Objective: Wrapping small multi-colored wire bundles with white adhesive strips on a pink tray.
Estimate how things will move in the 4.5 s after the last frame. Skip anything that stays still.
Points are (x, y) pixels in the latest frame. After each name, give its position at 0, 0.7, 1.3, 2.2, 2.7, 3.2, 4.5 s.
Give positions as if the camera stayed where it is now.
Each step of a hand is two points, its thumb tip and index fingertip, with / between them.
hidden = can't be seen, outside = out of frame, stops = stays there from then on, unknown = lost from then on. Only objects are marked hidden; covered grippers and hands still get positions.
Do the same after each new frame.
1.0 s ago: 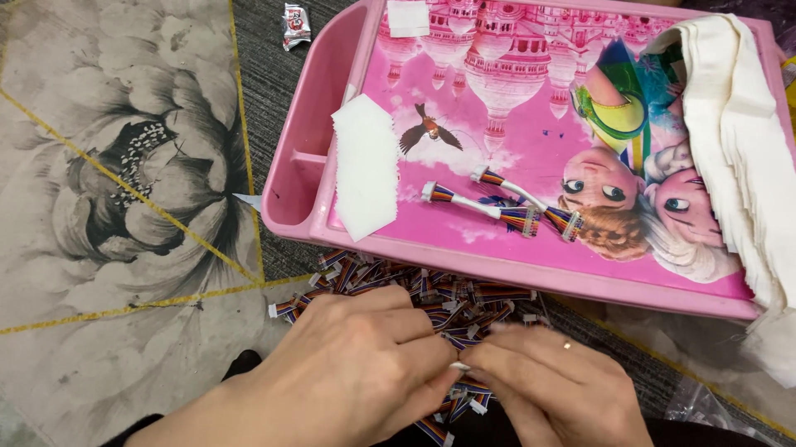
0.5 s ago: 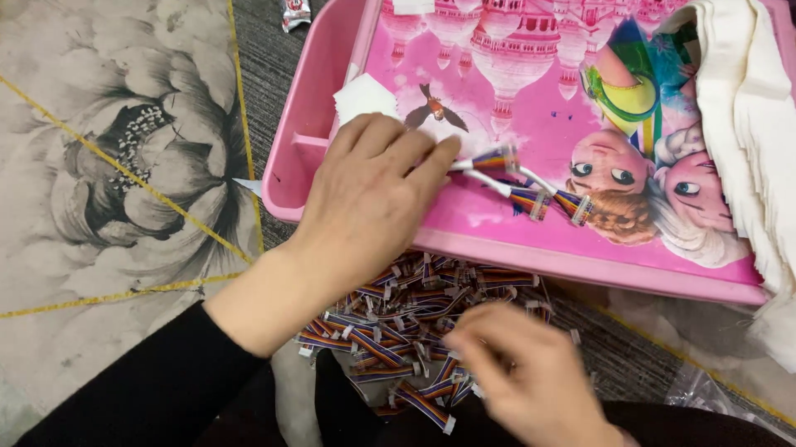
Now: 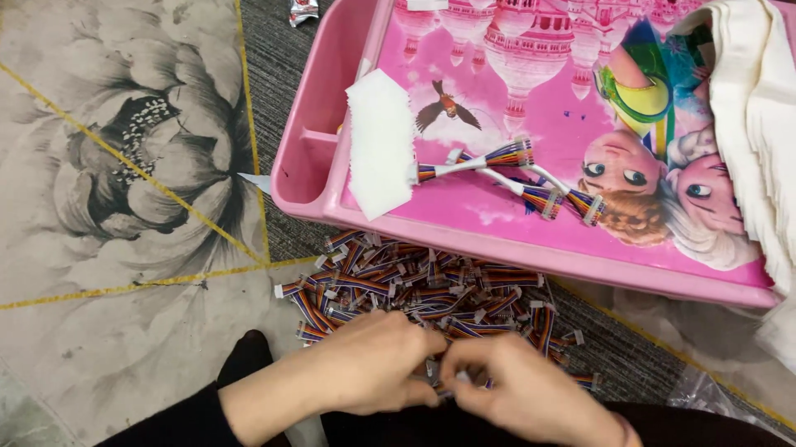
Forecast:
multi-colored wire bundle: (445, 379) (465, 312) (473, 362) (568, 268) (567, 267) (568, 263) (487, 313)
white adhesive strip: hidden hidden hidden hidden hidden (419, 303) (457, 309)
left hand: (422, 399)/(425, 370) (468, 311)/(491, 302) (469, 372)/(482, 361) (371, 167)/(377, 167) (363, 178)/(370, 167) (378, 322)/(382, 318) (495, 329)/(481, 327)
right hand: (457, 389)/(450, 392) (486, 345)/(476, 352) (484, 378)/(458, 383) (575, 291)/(553, 270) (574, 288)/(547, 272) (577, 282)/(547, 266) (502, 356)/(499, 328)

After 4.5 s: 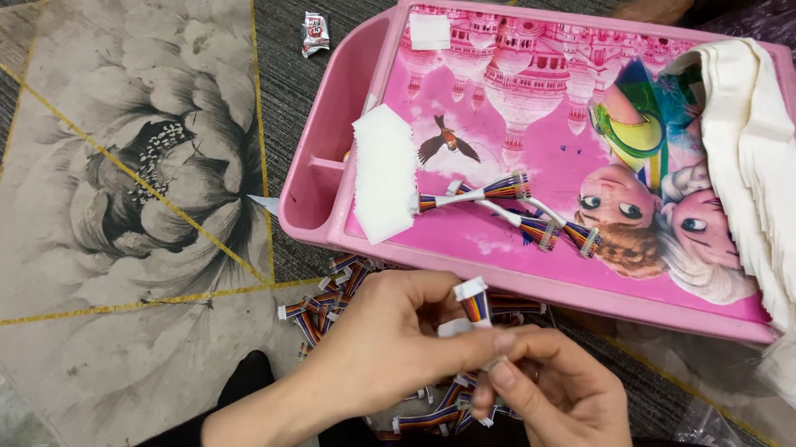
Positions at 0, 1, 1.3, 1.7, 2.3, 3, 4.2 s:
multi-colored wire bundle: (486, 333) (488, 406) (479, 379) (484, 382) (478, 376) (469, 185) (469, 185)
white adhesive strip: (458, 328) (483, 405) (480, 375) (484, 382) (478, 376) (469, 185) (469, 185)
left hand: (494, 349)/(480, 346) (442, 413)/(468, 412) (449, 392)/(453, 396) (452, 389)/(455, 383) (449, 378)/(442, 371) (478, 290)/(494, 269) (450, 359)/(473, 256)
right hand: (501, 376)/(499, 348) (502, 367)/(490, 345) (498, 418)/(478, 375) (518, 391)/(494, 379) (474, 404)/(477, 373) (610, 308)/(645, 254) (471, 379)/(440, 402)

